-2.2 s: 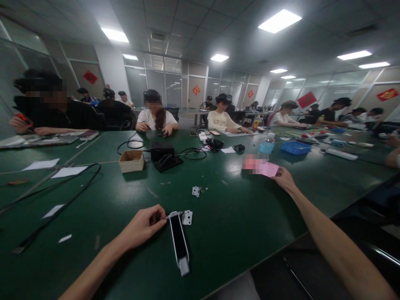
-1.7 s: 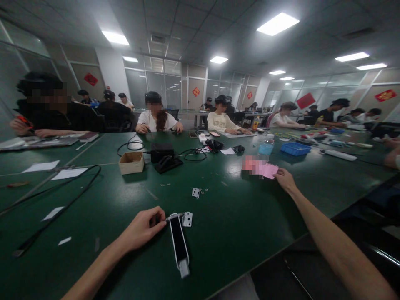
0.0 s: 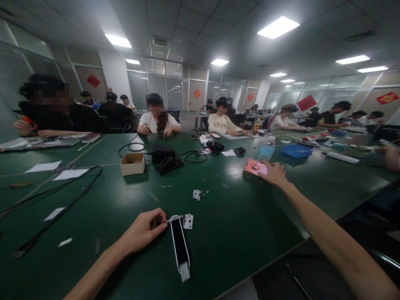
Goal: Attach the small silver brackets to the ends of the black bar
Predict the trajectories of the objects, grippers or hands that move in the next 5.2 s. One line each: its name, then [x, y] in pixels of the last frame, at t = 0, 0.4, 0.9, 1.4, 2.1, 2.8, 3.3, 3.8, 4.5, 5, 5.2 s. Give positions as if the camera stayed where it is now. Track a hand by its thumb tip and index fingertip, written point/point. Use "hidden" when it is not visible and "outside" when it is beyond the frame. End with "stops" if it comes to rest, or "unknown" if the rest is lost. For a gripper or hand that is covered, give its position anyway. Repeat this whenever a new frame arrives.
right hand: [258, 172]/[262, 163] [256, 171]/[261, 162] [256, 169]/[262, 164] [274, 169]/[276, 165] [273, 171]/[273, 172] stops

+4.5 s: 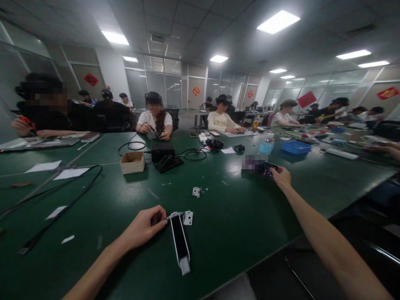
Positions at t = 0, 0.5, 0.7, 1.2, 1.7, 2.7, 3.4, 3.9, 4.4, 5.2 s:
small silver bracket: [196, 192] [196, 192] [196, 192] [196, 192] [196, 192] [196, 192] [196, 192] [196, 192] [196, 192] [163, 216]
left hand: [168, 221]/[166, 223] [167, 220]/[165, 222] [167, 220]/[165, 222] [167, 221]/[165, 222] [167, 220]/[166, 222] [168, 221]/[166, 222] [169, 223]/[168, 221] [168, 220]/[169, 220] [168, 220]/[169, 219] [167, 213]/[168, 205]
right hand: [270, 168]/[274, 168] [274, 168]/[275, 168] [273, 167]/[275, 168] [272, 168]/[275, 168] [272, 168]/[275, 169] [204, 193]/[203, 192] [203, 193]/[201, 190] [209, 186]/[206, 186] [205, 191]/[200, 188] [178, 215]/[173, 214]

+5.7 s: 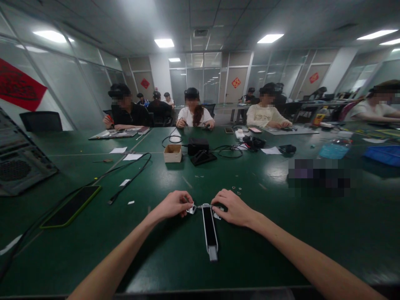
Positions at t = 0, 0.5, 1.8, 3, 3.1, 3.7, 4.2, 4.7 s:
black bar with silver frame: [209, 229] [209, 228] [211, 221] [208, 224] stops
right hand: [214, 208]/[212, 207] [213, 206]/[213, 208] [212, 204]/[214, 199] [216, 208]/[213, 202] [215, 208]/[212, 201] [223, 197]/[219, 191] [239, 192]/[236, 190] [223, 200]/[221, 200]

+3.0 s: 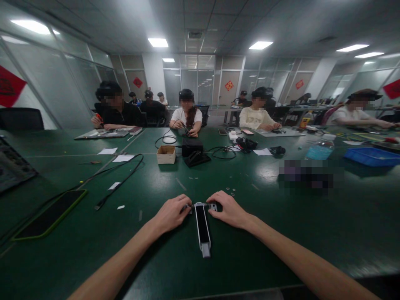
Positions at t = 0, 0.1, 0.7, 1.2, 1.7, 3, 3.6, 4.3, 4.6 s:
right hand: [210, 211]/[207, 204] [209, 211]/[206, 204] [217, 199]/[213, 193] [233, 193]/[229, 192] [217, 202]/[215, 202] [212, 207]/[209, 205] [209, 205]/[207, 205] [221, 192]/[218, 190] [230, 189]/[227, 189]

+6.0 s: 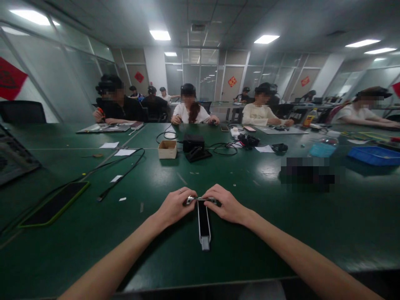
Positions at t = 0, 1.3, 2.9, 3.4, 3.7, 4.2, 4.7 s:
right hand: [206, 203]/[203, 201] [311, 172]/[337, 171] [335, 174]/[333, 171] [332, 172]/[331, 168] [334, 173]/[332, 168] [274, 166]/[271, 162] [212, 202]/[211, 201]

